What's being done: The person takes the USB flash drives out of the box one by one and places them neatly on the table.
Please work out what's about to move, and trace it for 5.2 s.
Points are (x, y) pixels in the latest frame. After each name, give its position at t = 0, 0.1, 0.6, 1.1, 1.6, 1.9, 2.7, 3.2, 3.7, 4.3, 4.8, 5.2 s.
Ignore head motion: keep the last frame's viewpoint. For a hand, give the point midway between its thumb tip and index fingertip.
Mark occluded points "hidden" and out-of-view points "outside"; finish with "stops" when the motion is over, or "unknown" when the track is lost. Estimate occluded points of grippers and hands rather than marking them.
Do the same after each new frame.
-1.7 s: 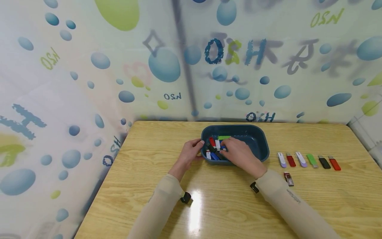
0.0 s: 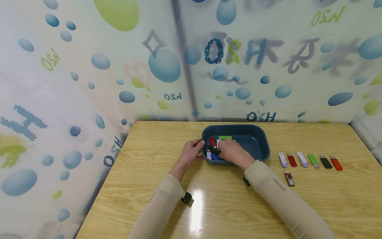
black USB flash drive: (218, 152) (218, 152) (220, 146) (231, 142) (247, 143) (257, 144) (288, 159) (300, 167) (301, 174) (298, 177) stops
right hand: (218, 155) (218, 155) (218, 150) (228, 146) (244, 147) (255, 148) (283, 156) (295, 162) (297, 170) (296, 175) stops

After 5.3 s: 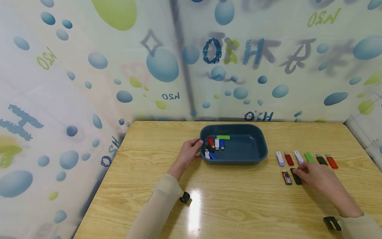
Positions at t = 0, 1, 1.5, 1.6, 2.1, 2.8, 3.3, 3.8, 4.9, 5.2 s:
blue USB flash drive: (213, 156) (213, 156) (213, 156) (213, 156) (212, 155) (212, 153) (221, 142) (233, 141) (302, 160) (310, 170)
right hand: (293, 172) (239, 149) (216, 147) (213, 148) (211, 158) (212, 157) (219, 148) (231, 144) (299, 162) (307, 171)

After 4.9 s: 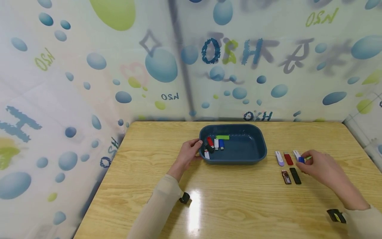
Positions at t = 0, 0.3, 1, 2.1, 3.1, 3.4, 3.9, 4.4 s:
blue USB flash drive: (301, 160) (309, 169) (311, 178) (310, 176) (307, 174) (307, 174) (307, 177) (307, 177)
right hand: (298, 162) (306, 170) (311, 174) (305, 176) (303, 176) (304, 174) (290, 157) (254, 147)

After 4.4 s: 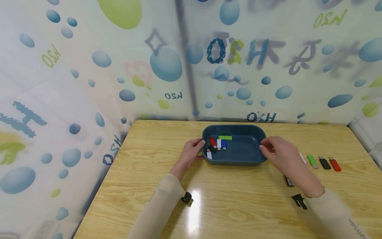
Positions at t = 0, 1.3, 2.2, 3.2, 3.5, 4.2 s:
white and red USB flash drive: (209, 154) hidden (209, 147) (223, 147) (231, 146) (258, 145)
right hand: (258, 148) (207, 156) (207, 153) (221, 151) (227, 148) (255, 148)

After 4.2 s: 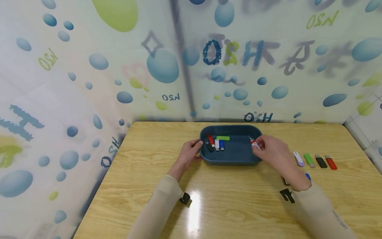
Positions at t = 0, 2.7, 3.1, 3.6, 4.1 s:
white and red USB flash drive: (255, 145) (320, 181) stops
right hand: (252, 147) (316, 179) (281, 154) (239, 145) (220, 147)

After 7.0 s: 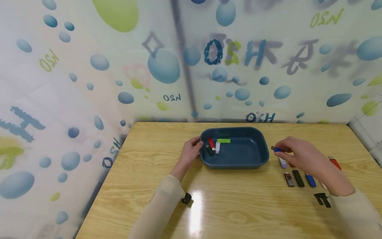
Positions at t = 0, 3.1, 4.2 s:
blue USB flash drive: (278, 149) (335, 183) (335, 183)
right hand: (272, 153) (327, 171) (226, 150)

